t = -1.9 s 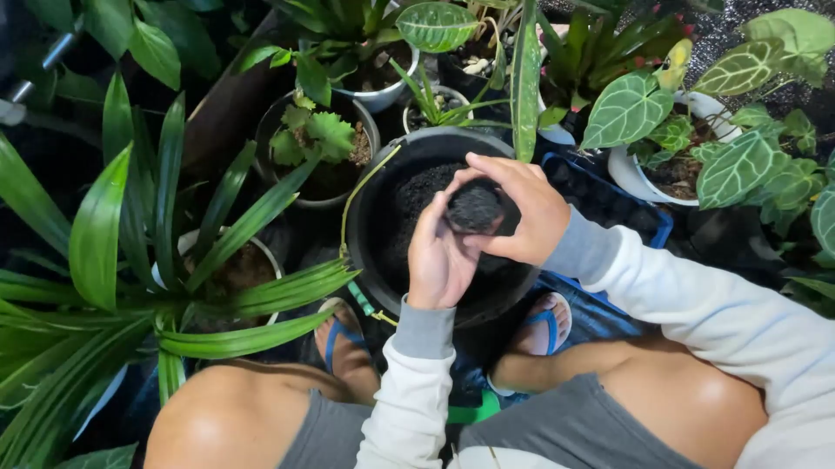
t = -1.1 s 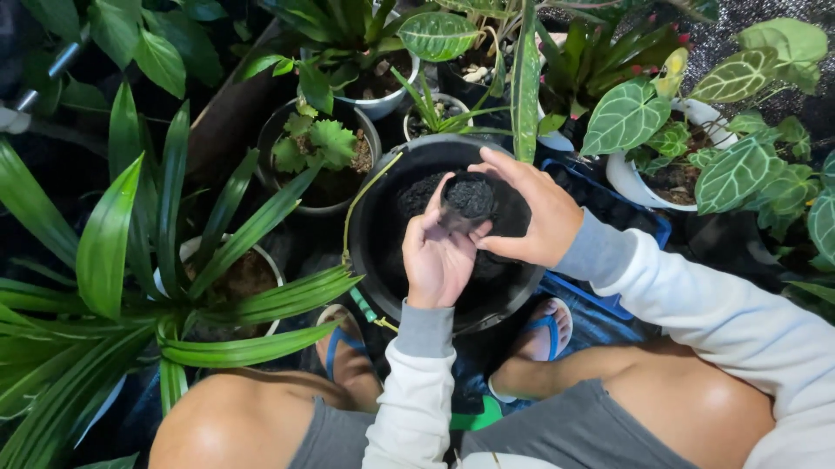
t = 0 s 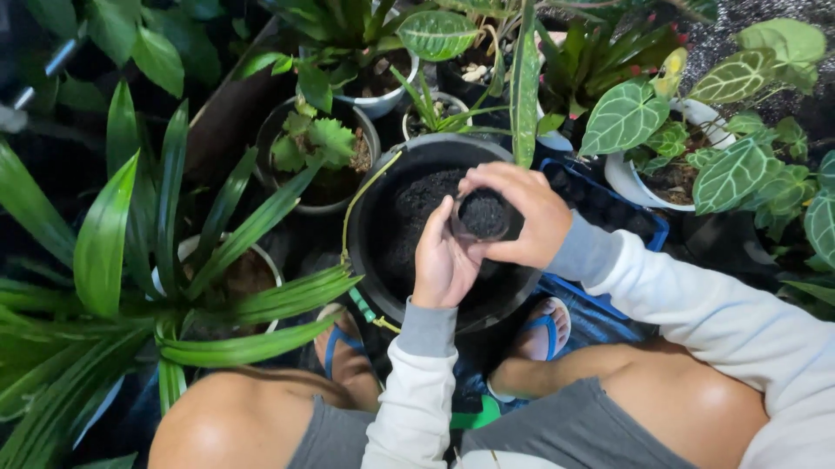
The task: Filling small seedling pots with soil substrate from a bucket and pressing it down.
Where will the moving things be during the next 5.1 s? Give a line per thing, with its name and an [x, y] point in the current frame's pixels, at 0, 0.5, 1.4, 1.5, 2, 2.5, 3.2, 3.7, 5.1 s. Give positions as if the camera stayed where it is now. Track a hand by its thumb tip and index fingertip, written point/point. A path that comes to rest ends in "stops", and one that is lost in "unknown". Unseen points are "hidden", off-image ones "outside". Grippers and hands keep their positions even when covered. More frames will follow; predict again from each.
small black seedling pot: [480, 216] [468, 216] [452, 204] [451, 203] [472, 209] [435, 197] [403, 195] [391, 196] [445, 197]
metal spoon: hidden hidden hidden hidden hidden [478, 242] [470, 245] [468, 216] [491, 178]
left hand: [445, 199]/[475, 190] [431, 194]/[471, 180] [419, 193]/[448, 181] [420, 195]/[447, 182] [441, 198]/[478, 189] [396, 193]/[421, 166] [441, 219]/[386, 181] [435, 205]/[377, 172] [471, 216]/[429, 175]
right hand: [468, 253]/[471, 173] [471, 257]/[479, 165] [475, 246]/[484, 157] [471, 249]/[479, 164] [474, 243]/[474, 177] [501, 272]/[498, 245] [477, 240]/[469, 238] [495, 186]/[488, 201] [545, 212]/[525, 202]

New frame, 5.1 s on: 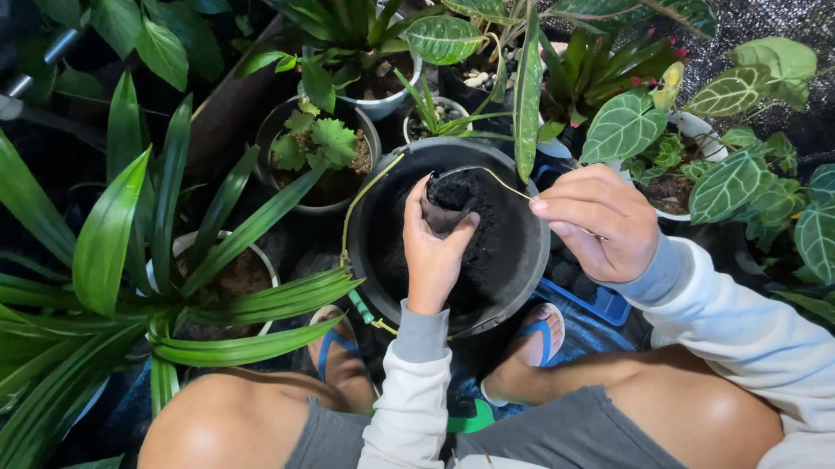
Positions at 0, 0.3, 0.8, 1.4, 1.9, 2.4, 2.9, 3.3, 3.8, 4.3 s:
small black seedling pot: [449, 201] [448, 201] [439, 198] [455, 201] [486, 218] [485, 211] [487, 214] [484, 215] [506, 223] [491, 214]
metal spoon: [501, 182] [514, 175] [542, 137] [508, 269] stops
left hand: [474, 220]/[432, 179] [471, 219]/[429, 177] [465, 216]/[419, 173] [429, 216]/[425, 166] [468, 222]/[480, 183] [459, 221]/[471, 180] [461, 221]/[474, 180] [456, 221]/[469, 182] [477, 229]/[493, 190] [464, 220]/[477, 181]
right hand: [554, 216]/[534, 207] [576, 217]/[550, 205] [615, 158]/[588, 152] [491, 239]/[481, 213] [510, 226]/[475, 199] [518, 229]/[510, 209] [517, 228]/[496, 189] [509, 233]/[496, 196] [514, 199]/[510, 189] [531, 180]/[534, 135]

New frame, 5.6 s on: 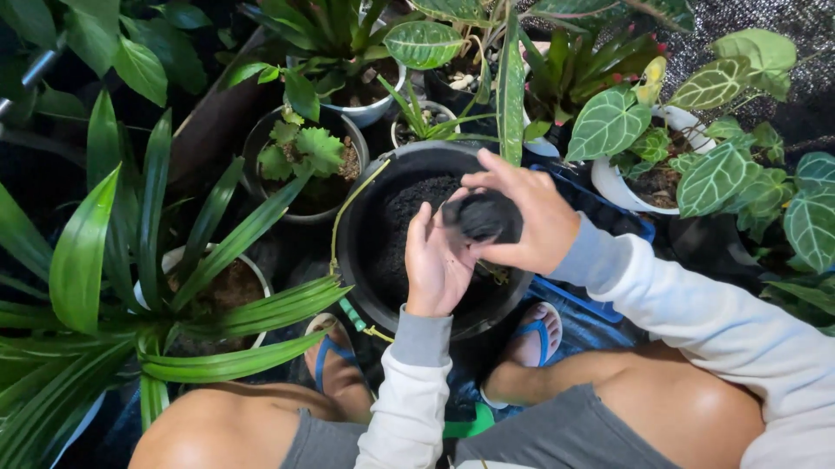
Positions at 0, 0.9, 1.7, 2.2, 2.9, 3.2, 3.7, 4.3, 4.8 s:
small black seedling pot: [480, 218] [471, 219] [495, 211] [474, 215] [483, 225] [500, 223] [499, 218] [486, 215] [464, 218]
left hand: [424, 199]/[466, 188] [427, 200]/[464, 184] [415, 204]/[454, 181] [436, 211]/[464, 191] [443, 201]/[474, 190] [417, 202]/[466, 189] [422, 208]/[462, 191] [426, 205]/[462, 188] [429, 203]/[461, 187]
right hand: [469, 256]/[485, 147] [473, 250]/[474, 165] [471, 247]/[514, 139] [470, 263]/[466, 170] [466, 257]/[463, 180] [468, 259]/[482, 182] [472, 250]/[492, 173] [462, 246]/[475, 185] [468, 250]/[472, 167]

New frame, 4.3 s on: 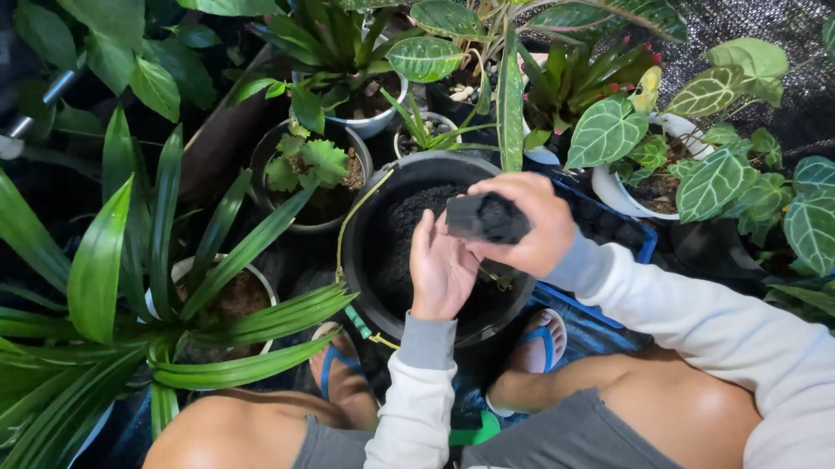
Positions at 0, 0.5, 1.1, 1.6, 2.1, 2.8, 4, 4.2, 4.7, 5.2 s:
small black seedling pot: [487, 219] [465, 222] [462, 218] [482, 226] [486, 230] [489, 231] [477, 227] [492, 225] [465, 221] [465, 223]
left hand: [428, 209]/[464, 193] [431, 207]/[462, 192] [426, 207]/[458, 189] [408, 205]/[447, 185] [423, 209]/[461, 190] [420, 207]/[462, 189] [428, 206]/[466, 188] [415, 206]/[457, 185] [428, 230]/[444, 186] [415, 204]/[465, 189]
right hand: [463, 249]/[475, 189] [469, 253]/[473, 172] [466, 261]/[476, 164] [468, 253]/[472, 192] [466, 264]/[474, 199] [466, 263]/[477, 195] [469, 253]/[468, 177] [463, 256]/[482, 182] [478, 258]/[476, 173] [473, 259]/[471, 176]

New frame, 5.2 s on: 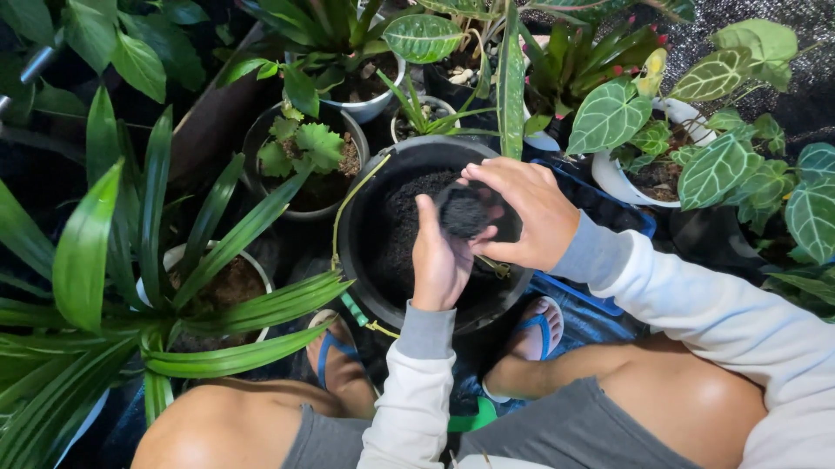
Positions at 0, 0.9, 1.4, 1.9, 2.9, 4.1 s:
small black seedling pot: [465, 212] [485, 221] [475, 218] [507, 221] [465, 209] [479, 226]
left hand: [413, 193]/[463, 178] [442, 202]/[479, 187] [428, 199]/[470, 181] [428, 197]/[468, 181] [420, 197]/[454, 175] [445, 203]/[461, 183]
right hand: [473, 249]/[470, 163] [473, 249]/[474, 162] [474, 249]/[484, 148] [473, 258]/[498, 179] [472, 242]/[473, 165] [471, 248]/[464, 176]

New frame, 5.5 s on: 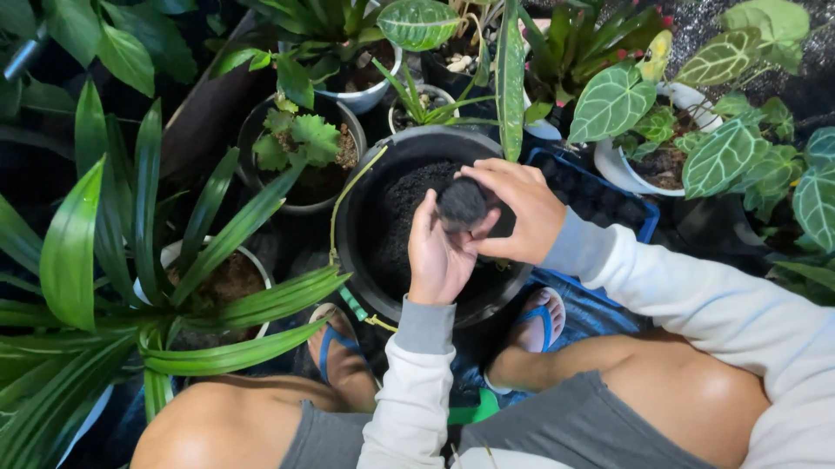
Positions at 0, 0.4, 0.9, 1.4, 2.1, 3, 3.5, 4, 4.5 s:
small black seedling pot: [462, 205] [504, 212] [483, 215] [499, 218] [597, 230] [584, 256] stops
left hand: [426, 188]/[468, 186] [419, 192]/[462, 176] [441, 192]/[479, 182] [459, 202]/[495, 192] [483, 212]/[453, 174] [484, 206]/[470, 182] [478, 204]/[466, 184] [461, 200]/[445, 175] [445, 201]/[429, 175]
right hand: [468, 249]/[466, 165] [469, 245]/[495, 172] [476, 246]/[472, 181] [498, 244]/[492, 191] [579, 251]/[599, 213] [580, 282]/[608, 265] [612, 265]/[627, 258] [594, 196]/[588, 208] [588, 140]/[595, 134]

